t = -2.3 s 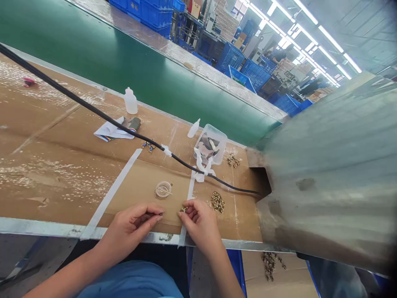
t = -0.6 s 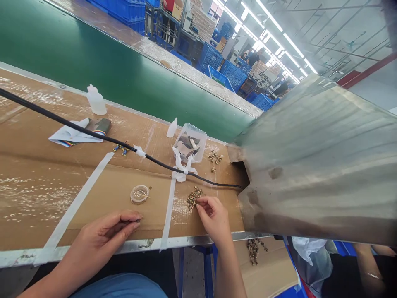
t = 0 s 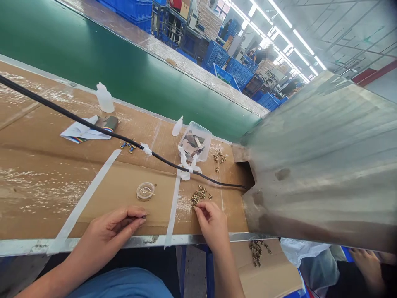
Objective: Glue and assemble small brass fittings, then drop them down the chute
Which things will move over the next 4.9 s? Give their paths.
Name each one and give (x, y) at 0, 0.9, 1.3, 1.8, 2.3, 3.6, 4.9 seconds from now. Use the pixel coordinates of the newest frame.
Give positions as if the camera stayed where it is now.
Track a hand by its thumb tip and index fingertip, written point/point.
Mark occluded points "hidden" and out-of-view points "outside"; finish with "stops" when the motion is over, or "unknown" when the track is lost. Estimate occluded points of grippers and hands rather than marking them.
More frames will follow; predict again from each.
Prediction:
small fitting with blue cap: (145, 216) (145, 219) (146, 221) (146, 222) (147, 221) (150, 228) (147, 220)
small brass piece: (194, 206) (179, 206) (149, 223) (149, 221) (149, 221) (152, 229) (151, 220)
left hand: (142, 223)/(144, 216) (142, 223)/(145, 221) (142, 223)/(147, 221) (140, 224)/(147, 221) (140, 224)/(147, 222) (143, 227)/(149, 231) (141, 222)/(147, 223)
right hand: (198, 209)/(195, 210) (181, 211)/(177, 211) (150, 224)/(151, 227) (151, 221)/(151, 226) (151, 222)/(151, 227) (155, 228)/(154, 236) (153, 221)/(151, 224)

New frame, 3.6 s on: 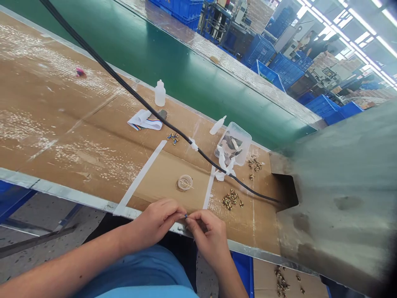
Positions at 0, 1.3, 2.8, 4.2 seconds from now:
small fitting with blue cap: (186, 216) (185, 208) (184, 212) (185, 208)
small brass piece: (188, 217) (188, 208) (187, 213) (188, 209)
left hand: (181, 213)/(185, 218) (180, 208)/(184, 210) (179, 210)/(181, 217) (181, 207)/(184, 208)
right hand: (190, 217)/(188, 224) (191, 211)/(188, 213) (189, 214)/(186, 218) (191, 212)/(186, 214)

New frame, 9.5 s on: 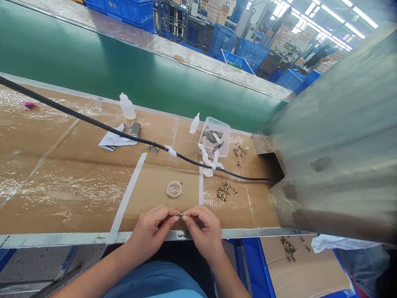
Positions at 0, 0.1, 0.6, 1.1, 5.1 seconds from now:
left hand: (175, 217)/(180, 219) (175, 217)/(181, 219) (175, 216)/(181, 219) (176, 217)/(182, 217) (156, 187)/(157, 182)
right hand: (185, 217)/(182, 220) (185, 217)/(182, 220) (185, 217)/(182, 220) (186, 217)/(184, 219) (303, 237)/(299, 231)

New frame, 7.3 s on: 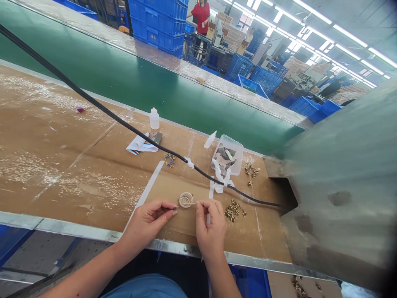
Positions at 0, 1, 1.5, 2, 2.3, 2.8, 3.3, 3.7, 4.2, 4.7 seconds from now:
small fitting with blue cap: (176, 209) (176, 211) (178, 211) (178, 211) (178, 211) (178, 211) (179, 211) (178, 210) (177, 211) (183, 221)
thin wooden glue stick: (192, 203) (185, 212) (191, 207) (191, 203) (193, 203) (187, 209) (194, 202) (190, 202) stops
left hand: (175, 212)/(175, 209) (175, 214)/(177, 211) (176, 214)/(178, 211) (176, 214)/(178, 211) (176, 214)/(178, 211) (175, 214)/(178, 211) (176, 214)/(178, 211) (178, 215)/(177, 210) (176, 216)/(174, 210) (181, 225)/(183, 222)
right hand: (201, 206)/(197, 208) (197, 216)/(193, 215) (204, 210)/(200, 211) (200, 206)/(197, 205) (203, 206)/(200, 206) (200, 208)/(197, 213) (204, 204)/(200, 205) (215, 212)/(213, 210) (229, 217)/(223, 209) (221, 220)/(218, 221)

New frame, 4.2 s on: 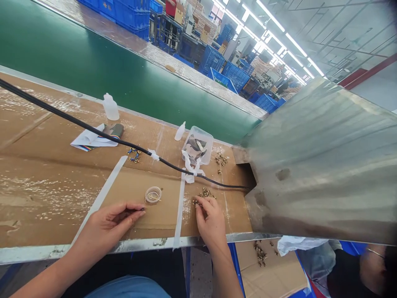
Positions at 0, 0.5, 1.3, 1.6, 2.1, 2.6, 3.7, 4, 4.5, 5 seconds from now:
small fitting with blue cap: (144, 209) (150, 218) (151, 221) (151, 221) (152, 222) (152, 227) (153, 226) (153, 226) stops
small brass piece: (195, 202) (189, 205) (155, 221) (154, 221) (155, 222) (155, 225) stops
left hand: (142, 215)/(141, 209) (148, 222)/(150, 219) (147, 223)/(154, 221) (146, 223)/(151, 222) (145, 223)/(151, 223) (144, 227)/(150, 229) (146, 226)/(151, 225) (147, 226)/(154, 223) (147, 228)/(153, 231) (147, 229)/(151, 235)
right hand: (199, 206)/(193, 199) (191, 209)/(189, 211) (156, 223)/(157, 225) (156, 224)/(156, 225) (158, 225)/(155, 227) (158, 227)/(155, 231) (159, 228)/(156, 230) (159, 229)/(155, 230) (159, 228)/(157, 231) (156, 230)/(155, 235)

